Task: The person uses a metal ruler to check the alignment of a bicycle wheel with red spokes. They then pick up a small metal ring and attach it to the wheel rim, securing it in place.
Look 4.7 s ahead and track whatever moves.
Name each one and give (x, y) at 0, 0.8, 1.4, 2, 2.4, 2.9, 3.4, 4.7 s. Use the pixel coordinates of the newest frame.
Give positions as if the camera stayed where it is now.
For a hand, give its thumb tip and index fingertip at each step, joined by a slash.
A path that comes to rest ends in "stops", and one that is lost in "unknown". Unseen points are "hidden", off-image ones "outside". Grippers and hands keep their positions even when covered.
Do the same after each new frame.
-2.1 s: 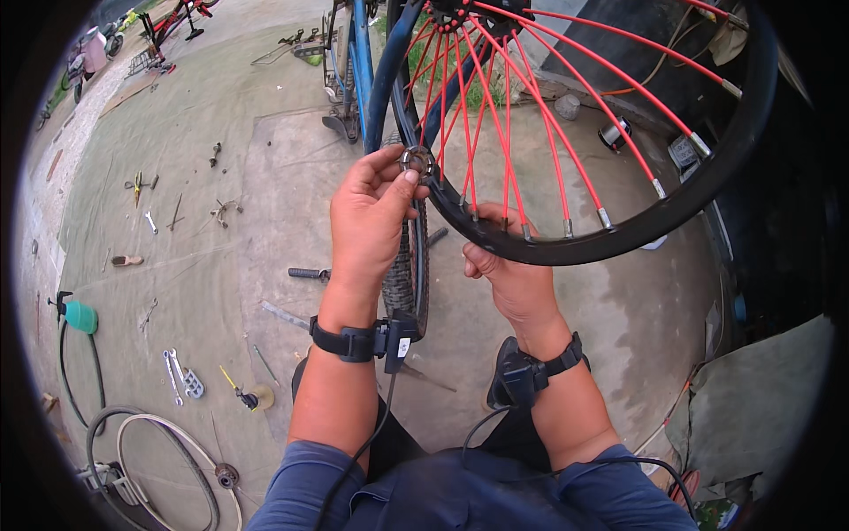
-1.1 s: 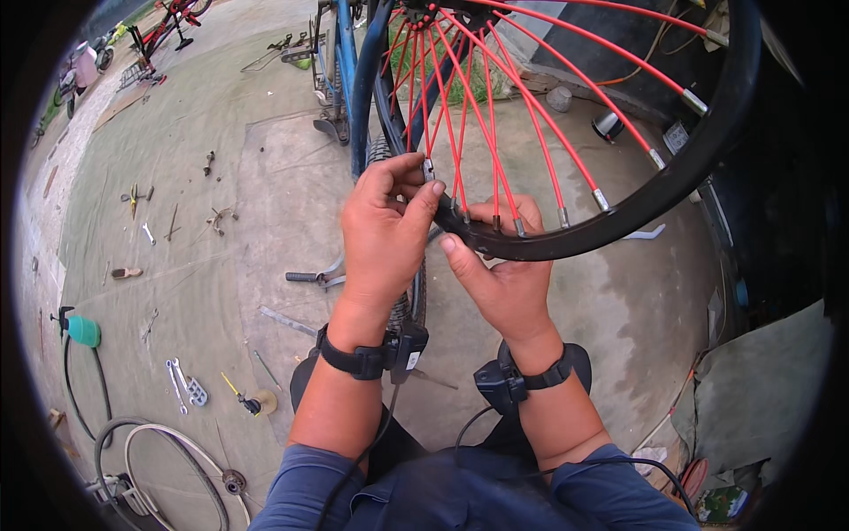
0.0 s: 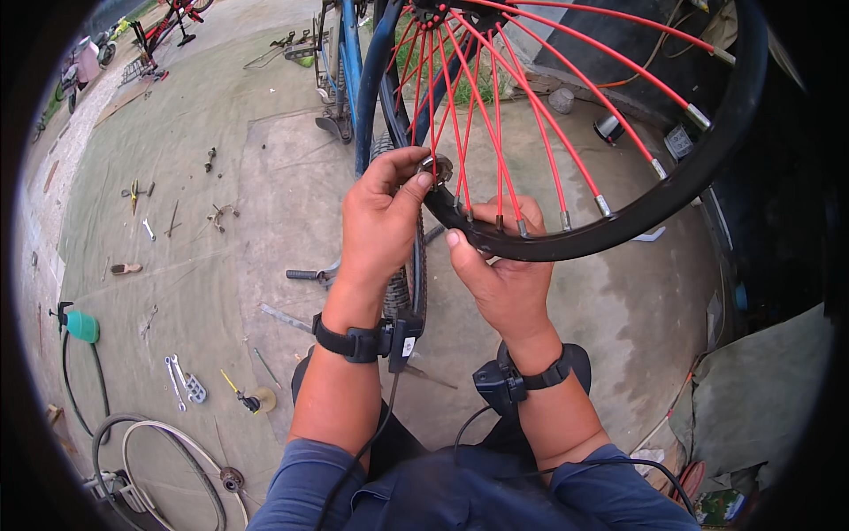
black bicycle wheel with red spokes: (554, 93) (555, 91) (557, 91) (552, 93) (548, 86) (541, 84) (536, 77) (539, 72)
left hand: (428, 174)/(426, 152) (424, 171)/(428, 152) (423, 172)/(424, 154) (418, 171)/(421, 152) (420, 174)/(424, 156) (427, 172)/(427, 162) (445, 183)/(435, 163) (443, 193)/(434, 189)

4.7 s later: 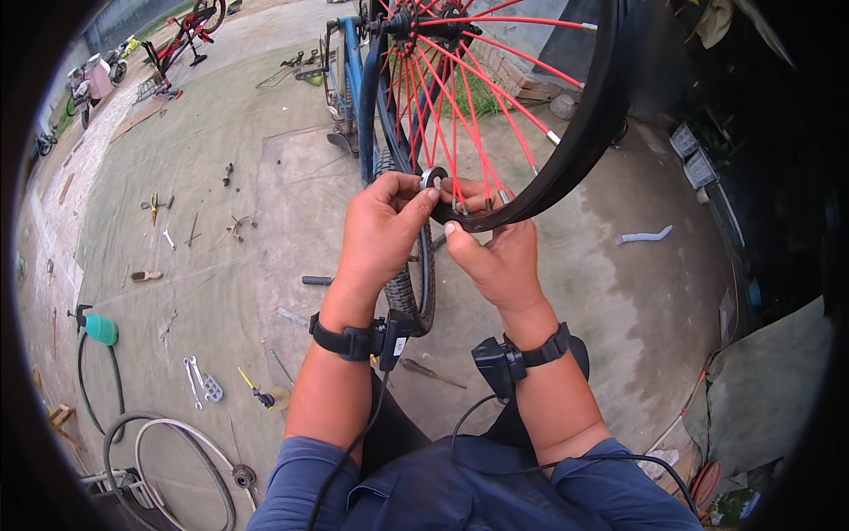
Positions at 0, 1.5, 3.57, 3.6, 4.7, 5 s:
small metal ring spoke wrench: (434, 181) (392, 180) (409, 166) (408, 166) (415, 166) (415, 165)
left hand: (432, 192)/(425, 190) (392, 175)/(387, 158) (419, 177)/(400, 156) (419, 177)/(400, 156) (424, 176)/(409, 152) (425, 177)/(408, 152)

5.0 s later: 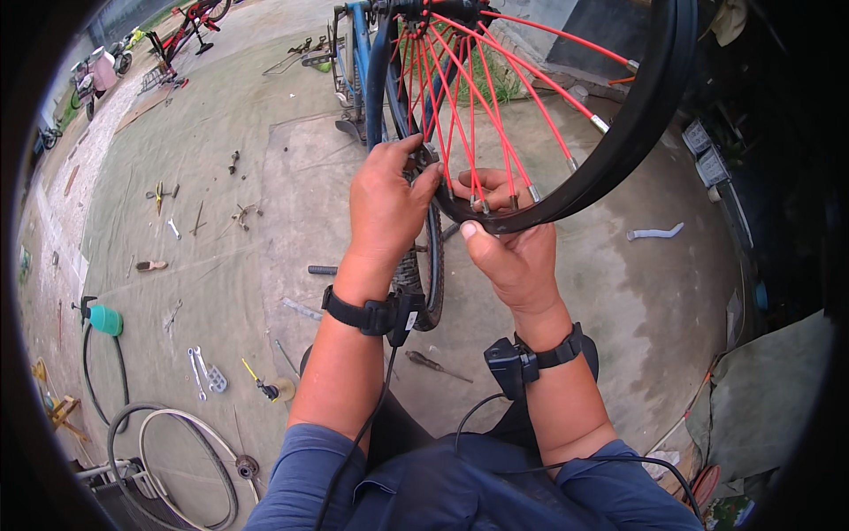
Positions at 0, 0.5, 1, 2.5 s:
left hand: (435, 168)/(418, 141) (423, 166)/(418, 141) (418, 167)/(416, 143) (429, 171)/(422, 145)

